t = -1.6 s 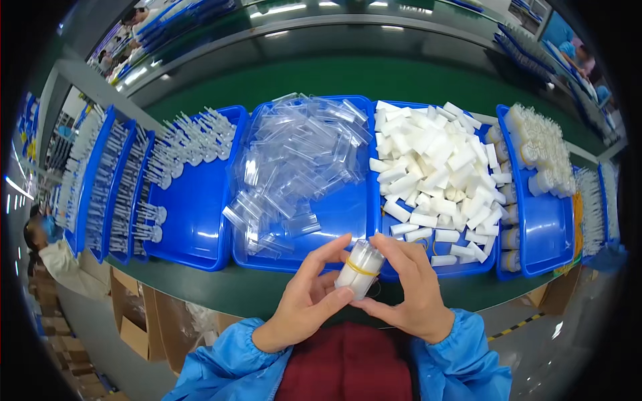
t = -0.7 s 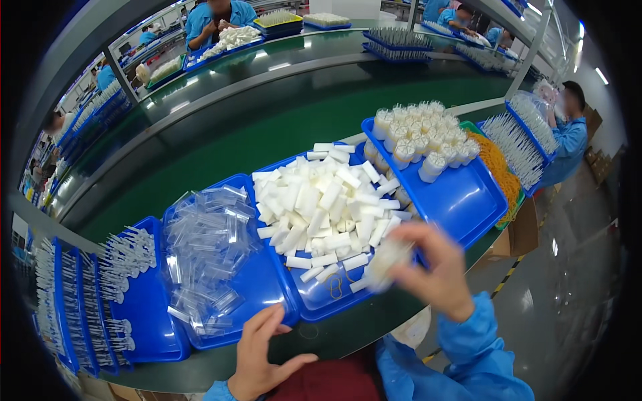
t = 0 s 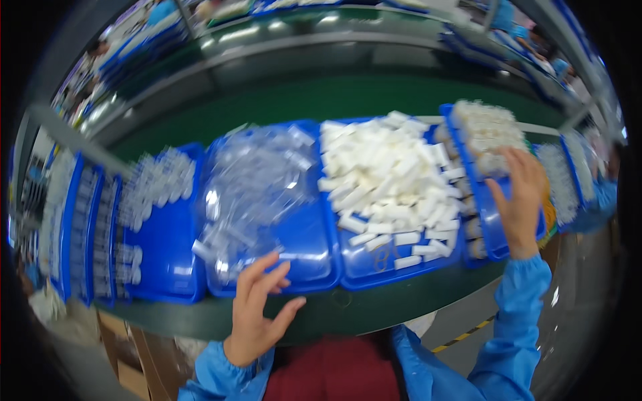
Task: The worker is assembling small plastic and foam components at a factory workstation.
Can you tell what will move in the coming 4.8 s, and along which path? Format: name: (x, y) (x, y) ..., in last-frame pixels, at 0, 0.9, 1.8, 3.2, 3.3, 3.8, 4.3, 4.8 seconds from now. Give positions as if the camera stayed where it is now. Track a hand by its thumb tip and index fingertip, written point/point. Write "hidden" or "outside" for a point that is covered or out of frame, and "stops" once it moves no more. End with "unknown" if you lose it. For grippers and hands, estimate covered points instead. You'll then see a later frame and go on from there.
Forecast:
pronged plastic holder: (130, 254) (130, 254) (155, 258) (309, 290) (303, 285) (314, 276) (333, 293) (314, 289)
white foam piece: (362, 239) hidden (358, 258) (319, 301) (317, 287) (323, 276) (354, 285) (336, 281)
white foam piece: (378, 243) (378, 243) (378, 243) (378, 243) (378, 243) (385, 244) (344, 273) (318, 291)
left hand: (294, 298)/(282, 263) (154, 271)/(149, 266) (168, 263)/(158, 258) (311, 312)/(302, 300) (307, 310)/(304, 303) (311, 304)/(325, 293) (318, 324)/(336, 315) (312, 309)/(305, 301)
right hand: (497, 182)/(504, 151) (371, 240)/(370, 229) (363, 265)/(351, 249) (332, 288)/(313, 272) (347, 276)/(331, 258) (394, 249)/(384, 231) (350, 264)/(341, 255) (332, 282)/(317, 267)

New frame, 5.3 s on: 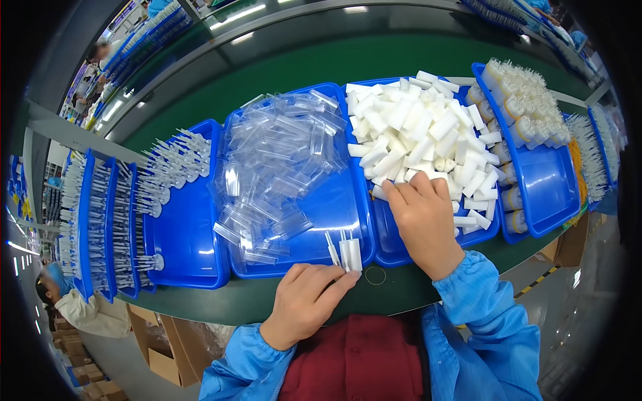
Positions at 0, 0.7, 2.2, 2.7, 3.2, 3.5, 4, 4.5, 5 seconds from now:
pronged plastic holder: (344, 257) (362, 273) (350, 257) (357, 268) (354, 265) (361, 270) (350, 268) (353, 257) (357, 259)
white foam piece: (354, 255) (376, 270) (361, 253) hidden hidden hidden hidden hidden hidden
white foam piece: (346, 256) (359, 270) hidden hidden hidden hidden hidden hidden hidden
white foam piece: (381, 192) (370, 242) hidden hidden hidden hidden hidden hidden hidden
white foam piece: (415, 202) (415, 202) (402, 214) (370, 238) (359, 258) hidden hidden hidden hidden
white foam piece: (447, 208) (447, 208) (447, 208) (447, 208) (447, 208) (447, 208) (415, 230) (376, 254) (388, 244)
left hand: (345, 286)/(353, 275) (351, 304)/(370, 296) (341, 287)/(359, 272) (343, 298)/(366, 285) (345, 291)/(352, 284) (355, 290)/(350, 278) (344, 294)/(354, 284) (352, 287)/(359, 276) (350, 295)/(363, 278)
right hand: (397, 204)/(392, 185) (379, 236)/(373, 226) (405, 227)/(401, 205) (378, 232)/(375, 216) (370, 256)/(357, 236) (378, 261)/(368, 244) (431, 206)/(432, 178) (364, 270)/(378, 246) (383, 258)/(377, 229)

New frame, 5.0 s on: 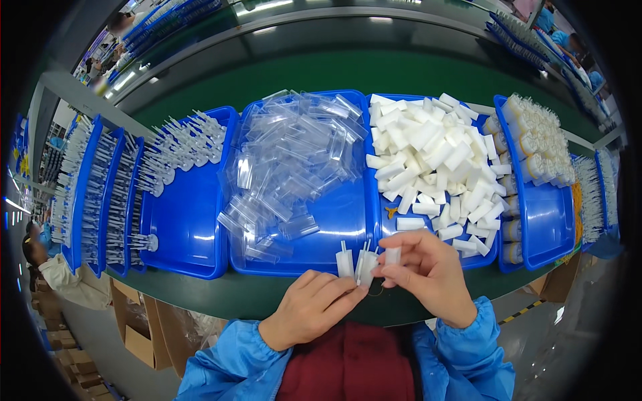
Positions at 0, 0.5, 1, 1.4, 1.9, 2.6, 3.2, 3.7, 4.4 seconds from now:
pronged plastic holder: (358, 268) (371, 283) (371, 279) (367, 274) (376, 271) (369, 273) (234, 222) (252, 238) (345, 270)
white foam piece: (392, 258) (395, 243) (385, 271) (373, 272) hidden hidden hidden hidden hidden
clear plastic sleeve: hidden hidden hidden hidden (296, 226) (296, 226) (296, 226) (324, 227) (378, 257)
left hand: (347, 303)/(362, 287) (352, 319)/(374, 305) (351, 313)/(374, 299) (349, 309)/(365, 296) (364, 296)/(345, 256) (369, 294)/(370, 266) (229, 241)/(220, 218) (257, 260)/(242, 238) (340, 286)/(346, 261)
right hand: (386, 270)/(383, 241) (388, 236)/(396, 226) (390, 252)/(392, 243) (381, 268)/(377, 255) (396, 267)/(394, 256) (377, 293)/(387, 272) (347, 255)/(330, 238) (353, 241)/(339, 216) (375, 259)/(396, 238)

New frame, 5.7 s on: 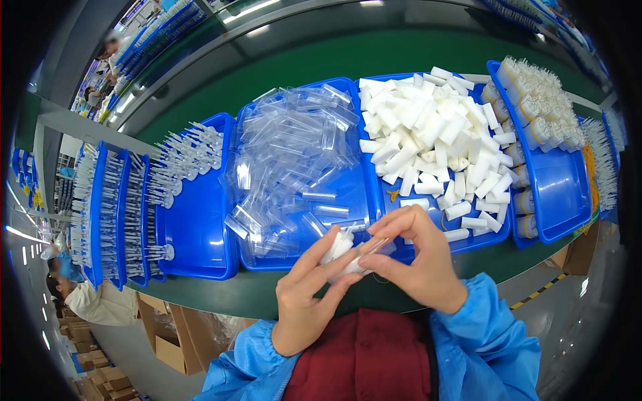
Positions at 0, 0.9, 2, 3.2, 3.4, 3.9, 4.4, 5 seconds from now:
pronged plastic holder: (347, 256) (344, 268) (332, 257) (343, 263) (339, 267) (304, 263) (333, 264) (340, 266)
clear plastic sleeve: (332, 211) (332, 211) (353, 249) (356, 263) (355, 267) hidden hidden hidden
clear plastic sleeve: hidden hidden (328, 203) (328, 203) (328, 203) (341, 214) (359, 231) (360, 256)
left hand: (354, 276)/(353, 249) (338, 291)/(335, 259) (330, 274)/(328, 249) (331, 289)/(315, 266) (331, 290)/(322, 253) (287, 274)/(285, 249) (330, 286)/(321, 265) (336, 283)/(335, 266)
right hand: (366, 261)/(382, 233) (351, 288)/(355, 261) (361, 246)/(375, 219) (353, 267)/(361, 243) (347, 282)/(354, 254) (347, 216)/(342, 207) (364, 235)/(366, 196) (357, 263)/(367, 238)

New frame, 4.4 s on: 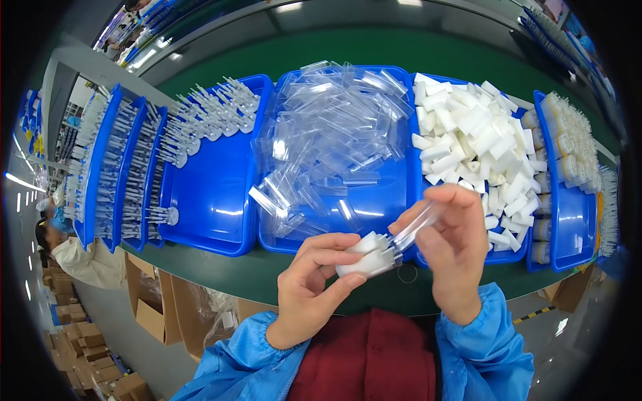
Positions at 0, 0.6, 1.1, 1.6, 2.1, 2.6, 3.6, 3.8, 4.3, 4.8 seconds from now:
pronged plastic holder: (368, 257) (374, 260) (371, 253) (383, 259) (351, 252) (356, 252) (361, 261) (361, 259) (360, 254) (375, 236)
clear plastic sleeve: (417, 227) (407, 252) (398, 246) (396, 267) hidden hidden hidden hidden hidden hidden
clear plastic sleeve: (360, 179) (360, 179) (360, 179) (360, 179) (360, 179) (404, 211) (397, 257) (392, 242) (392, 243) (387, 234)
left hand: (360, 279)/(356, 256) (366, 277)/(370, 259) (362, 274)/(365, 247) (360, 286)/(355, 253) (340, 271)/(343, 240) (349, 270)/(351, 245) (360, 272)/(359, 254) (366, 274)/(362, 251) (366, 271)/(365, 244) (377, 286)/(366, 225)
right hand: (414, 232)/(423, 192) (394, 259)/(413, 235) (395, 256)/(412, 227) (393, 277)/(404, 245) (385, 197)/(380, 176) (398, 218)/(405, 176) (383, 261)/(403, 235) (384, 252)/(398, 225) (388, 249)/(400, 225) (369, 264)/(398, 194)

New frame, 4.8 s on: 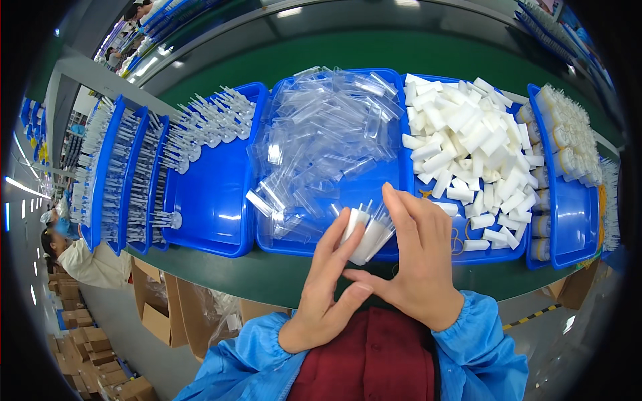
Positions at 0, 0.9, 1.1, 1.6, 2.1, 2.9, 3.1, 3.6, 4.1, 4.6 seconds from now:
pronged plastic holder: (366, 236) (307, 237) (308, 240) (353, 256) (361, 253) (362, 254) (365, 249) (376, 229) (387, 238) (376, 251)
clear plastic sleeve: (342, 214) (342, 214) (338, 217) (405, 206) (398, 251) (377, 262) (369, 257) hidden hidden hidden
left hand: (369, 284)/(358, 225) (306, 251)/(298, 219) (307, 253)/(299, 223) (353, 274)/(353, 250) (363, 273)/(364, 252) (368, 264)/(369, 245) (372, 265)/(371, 236) (365, 245)/(370, 211) (379, 248)/(368, 203) (378, 270)/(389, 241)
right hand: (363, 263)/(386, 193) (363, 231)/(365, 201) (351, 220)/(353, 207) (417, 216)/(410, 176) (401, 233)/(405, 232) (384, 246)/(393, 244) (376, 240)/(384, 233) (369, 264)/(389, 186) (380, 254)/(396, 207) (371, 270)/(375, 224)

